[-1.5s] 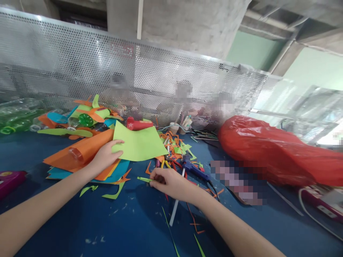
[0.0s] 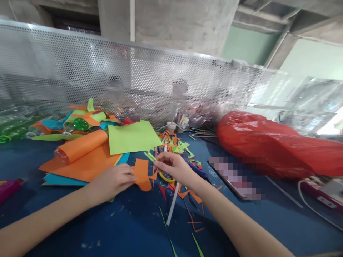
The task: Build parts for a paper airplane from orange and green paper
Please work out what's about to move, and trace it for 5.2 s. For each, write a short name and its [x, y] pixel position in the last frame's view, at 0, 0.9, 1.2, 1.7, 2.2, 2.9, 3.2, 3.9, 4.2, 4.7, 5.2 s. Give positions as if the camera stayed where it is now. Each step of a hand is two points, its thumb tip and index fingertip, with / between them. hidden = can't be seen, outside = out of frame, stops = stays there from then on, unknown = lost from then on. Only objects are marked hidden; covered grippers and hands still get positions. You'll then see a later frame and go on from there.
long rounded orange paper cutout: [142, 175] [143, 199] [143, 201] [132, 208] [128, 216] [124, 219] [135, 215] [133, 224] [133, 223] [133, 223] [130, 225]
thin green paper strip: [152, 156] [147, 172] [151, 163] [145, 168] [141, 171] [143, 179] [149, 167] [135, 190] [138, 190] [139, 191] [140, 192]
thin green paper strip: [149, 157] [146, 174] stops
left hand: [136, 178]/[139, 181] [136, 209]/[143, 201] [138, 202]/[145, 190] [134, 197]/[141, 182] [131, 202]/[138, 168] [134, 180]/[141, 181] [138, 189]/[135, 182] [132, 197]/[136, 184] [129, 188]/[134, 188] [130, 186]/[134, 192] [132, 190]/[137, 193]
right hand: [153, 165]/[155, 167] [153, 174]/[153, 176] [154, 168]/[152, 167] [150, 173]/[147, 173] [141, 185]/[135, 176] [139, 195]/[149, 194] [146, 175]/[141, 173] [142, 191]/[141, 189] [149, 186]/[143, 187] [148, 187]/[146, 189] [149, 186]/[150, 185]

